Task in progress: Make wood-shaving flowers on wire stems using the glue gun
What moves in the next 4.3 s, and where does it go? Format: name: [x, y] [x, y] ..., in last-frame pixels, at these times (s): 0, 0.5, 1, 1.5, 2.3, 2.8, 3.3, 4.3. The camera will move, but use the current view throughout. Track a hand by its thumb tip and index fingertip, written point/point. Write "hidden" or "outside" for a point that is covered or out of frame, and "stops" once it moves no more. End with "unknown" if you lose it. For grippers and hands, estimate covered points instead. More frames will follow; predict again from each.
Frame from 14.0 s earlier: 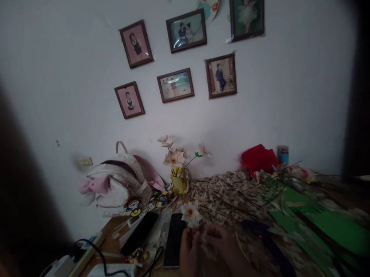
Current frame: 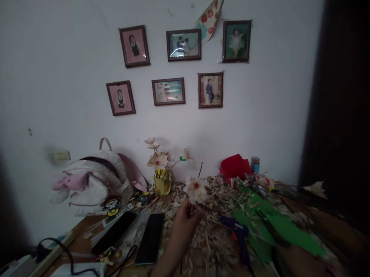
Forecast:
wood-shaving flower with red center on a stem: [197, 190] [213, 202] [198, 220] [199, 225] [201, 224] [200, 226] [203, 227] [199, 224]
left hand: [202, 210]/[196, 212] [209, 229]/[206, 225] [206, 248]/[199, 246] [207, 254]/[200, 252] [205, 258]/[201, 252] [206, 261]/[200, 253] [208, 268]/[201, 255] [205, 256]/[200, 250]

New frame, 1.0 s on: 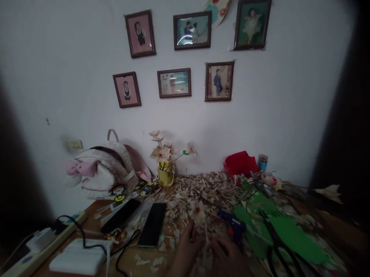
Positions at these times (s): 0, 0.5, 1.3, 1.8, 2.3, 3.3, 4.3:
wood-shaving flower with red center on a stem: [198, 212] [198, 217] [201, 216] [200, 218] [202, 219] [198, 216] [201, 221]
left hand: [204, 239]/[197, 236] [204, 244]/[198, 242] [203, 248]/[199, 242] [203, 251]/[197, 243] [204, 257]/[198, 245] [202, 246]/[198, 240] [205, 251]/[203, 243]
right hand: [210, 241]/[208, 250] [211, 242]/[208, 248] [210, 249]/[208, 252] [206, 246]/[207, 250] [208, 247]/[205, 253] stops

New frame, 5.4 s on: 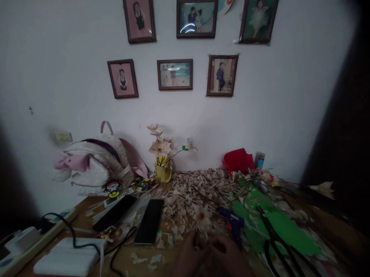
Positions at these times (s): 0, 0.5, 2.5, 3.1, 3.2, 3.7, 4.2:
wood-shaving flower with red center on a stem: [202, 218] [200, 214] [208, 233] [215, 232] [215, 234] [215, 235] [215, 238]
right hand: [210, 245]/[208, 248] [211, 247]/[209, 252] [220, 231]/[220, 233] [228, 230]/[225, 231] [227, 230]/[225, 230] [231, 236]/[228, 228] [228, 232]/[223, 233]

